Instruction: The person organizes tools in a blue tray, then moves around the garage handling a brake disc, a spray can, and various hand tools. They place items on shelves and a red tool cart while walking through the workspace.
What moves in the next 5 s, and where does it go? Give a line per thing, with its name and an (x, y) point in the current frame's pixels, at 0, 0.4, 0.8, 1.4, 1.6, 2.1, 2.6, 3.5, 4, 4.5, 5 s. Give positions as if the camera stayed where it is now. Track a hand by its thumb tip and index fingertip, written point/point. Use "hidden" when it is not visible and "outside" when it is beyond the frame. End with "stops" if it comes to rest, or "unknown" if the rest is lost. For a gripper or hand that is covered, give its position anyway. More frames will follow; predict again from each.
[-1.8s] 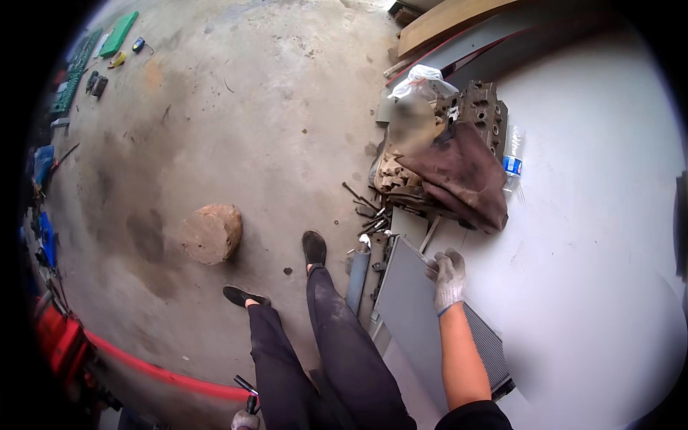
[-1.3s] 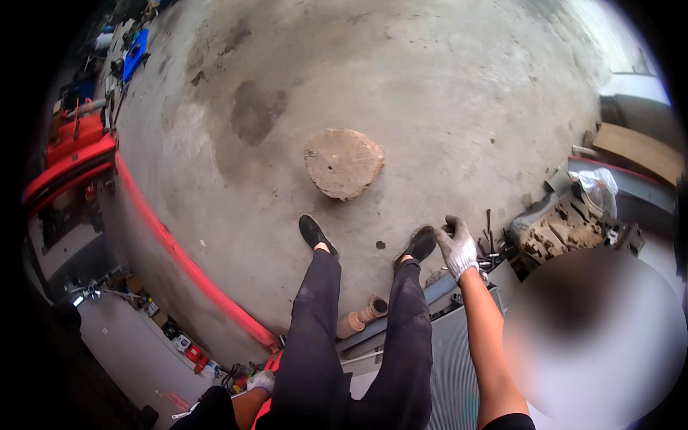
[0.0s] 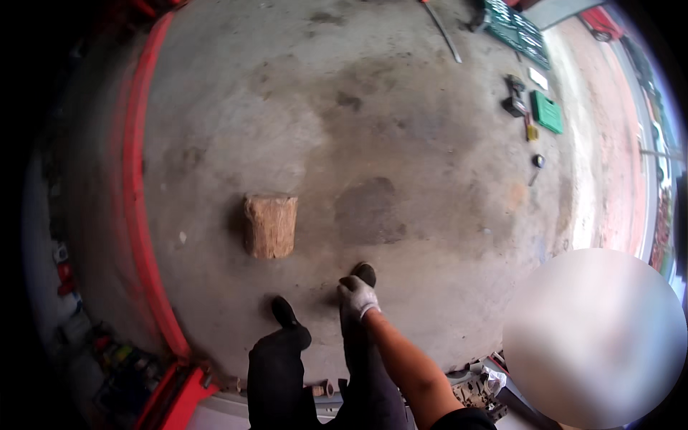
wooden log block: (271, 225) (271, 225) (271, 225) (271, 225) (271, 225) (271, 225) (271, 225) (271, 225) outside outside outside
L-shaped steel socket wrench: hidden hidden hidden hidden (133, 163) hidden hidden hidden hidden outside outside
black and orange screwdriver: hidden hidden hidden hidden (139, 208) outside outside outside hidden outside outside
long black socket: hidden hidden hidden hidden (144, 184) outside outside outside outside outside outside
left hand: (244, 394)/(235, 382) (255, 408)/(250, 398) (218, 375)/(219, 367) (149, 260)/(153, 266) (129, 214)/(132, 222) outside outside outside unknown
right hand: (343, 286)/(345, 280) (329, 220)/(335, 219) (198, 192)/(209, 193) (298, 116)/(309, 124) (298, 78)/(303, 87) outside outside outside outside outside outside

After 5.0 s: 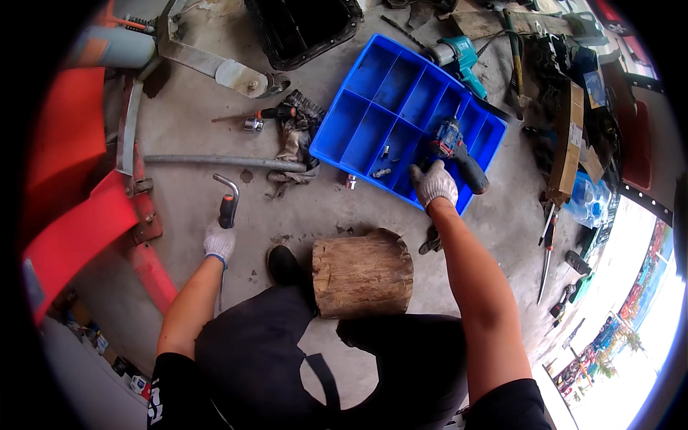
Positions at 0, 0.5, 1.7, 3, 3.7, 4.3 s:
L-shaped steel socket wrench: (231, 210) (283, 296) stops
black and orange screwdriver: (227, 215) (245, 195) (317, 180) (391, 170) (321, 115) (336, 134)
white marker with green cap: (217, 278) (244, 242) (308, 212) (417, 101) stops
long black socket: (417, 174) (389, 148) (419, 162) stops
left hand: (229, 229)/(226, 224) (257, 217)/(259, 208) (330, 202)/(334, 194) (393, 193)/(398, 158) (314, 141)/(312, 132) (284, 175)/(288, 160)
right hand: (417, 169)/(433, 171) (386, 162)/(392, 139) (335, 186)/(338, 183) (404, 175)/(401, 174) (431, 166)/(431, 147) (414, 189)/(412, 171)

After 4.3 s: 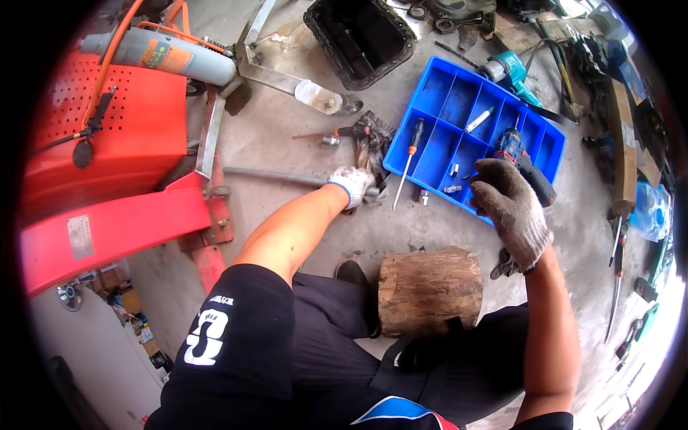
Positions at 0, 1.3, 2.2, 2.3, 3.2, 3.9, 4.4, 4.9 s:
left hand: (360, 193)/(364, 180) (413, 204)/(413, 193) (469, 296)/(471, 292) (451, 342)/(451, 333) (586, 413)/(568, 410) unknown
right hand: (479, 185)/(478, 171) (543, 170)/(536, 167) (486, 285)/(490, 245) (453, 312)/(445, 288) (612, 384)/(594, 380) unknown

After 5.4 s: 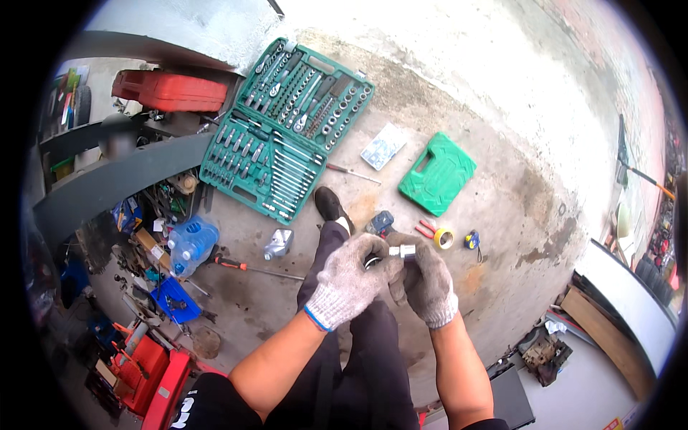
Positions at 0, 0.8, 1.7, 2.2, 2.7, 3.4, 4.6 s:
small chrome socket: (403, 253) (358, 86) (347, 86) stops
large chrome socket: (372, 262) (343, 133) (345, 130) (313, 139) (311, 139) (307, 145) (314, 139)
left hand: (394, 264)/(382, 258) (355, 143)/(360, 146) (360, 147)/(359, 143) (346, 168)/(349, 164) (339, 175)/(343, 170) (348, 174)/(352, 171) (358, 175)/(362, 171)
right hand: (423, 244)/(392, 241) (361, 92)/(367, 86) (355, 138)/(355, 139) (318, 146)/(322, 145) (318, 142)/(321, 136) (316, 153)/(318, 146) (400, 146)/(388, 130)

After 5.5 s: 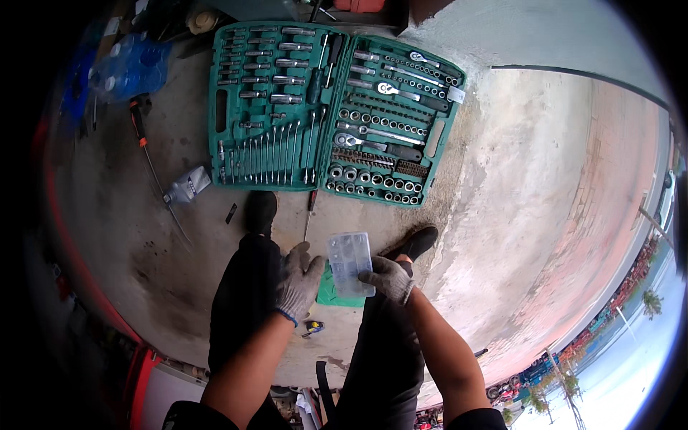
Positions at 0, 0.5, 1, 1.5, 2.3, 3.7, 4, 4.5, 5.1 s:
clear plastic compartment box: (350, 264) outside outside outside hidden hidden hidden hidden hidden
left hand: (323, 256)/(315, 250) outside/(289, 418) outside outside outside unknown
right hand: (360, 276)/(357, 267) outside/(348, 424) outside outside outside unknown

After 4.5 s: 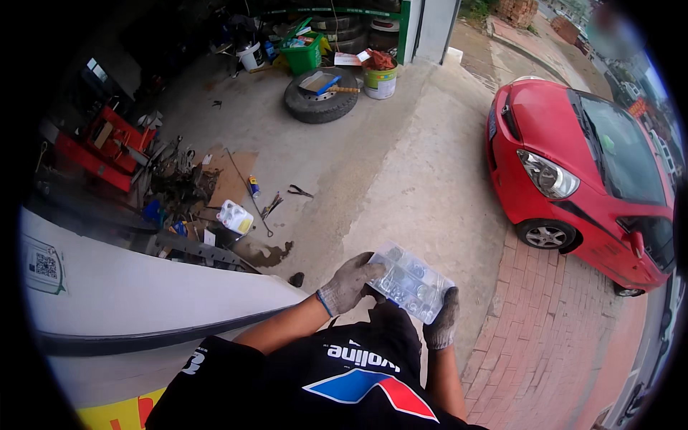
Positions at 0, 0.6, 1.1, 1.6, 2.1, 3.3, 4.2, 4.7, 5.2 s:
clear plastic compartment box: (410, 283) (346, 103) (274, 55) (222, 47) (196, 41) (169, 44) (142, 52) (140, 49) (144, 36)
left hand: (383, 267)/(389, 263) (322, 102)/(331, 109) (269, 70)/(274, 83) (211, 53)/(217, 57) (186, 48)/(191, 51) (143, 92)/(144, 92) (127, 94)/(128, 94) (133, 93)/(133, 94) (134, 76)/(135, 77)
right hand: (457, 288)/(434, 280) (375, 81)/(360, 96) (279, 30)/(275, 35) (233, 32)/(233, 39) (201, 32)/(200, 40) (171, 42)/(171, 44) (144, 49)/(143, 52) (141, 47)/(141, 48) (144, 35)/(145, 35)

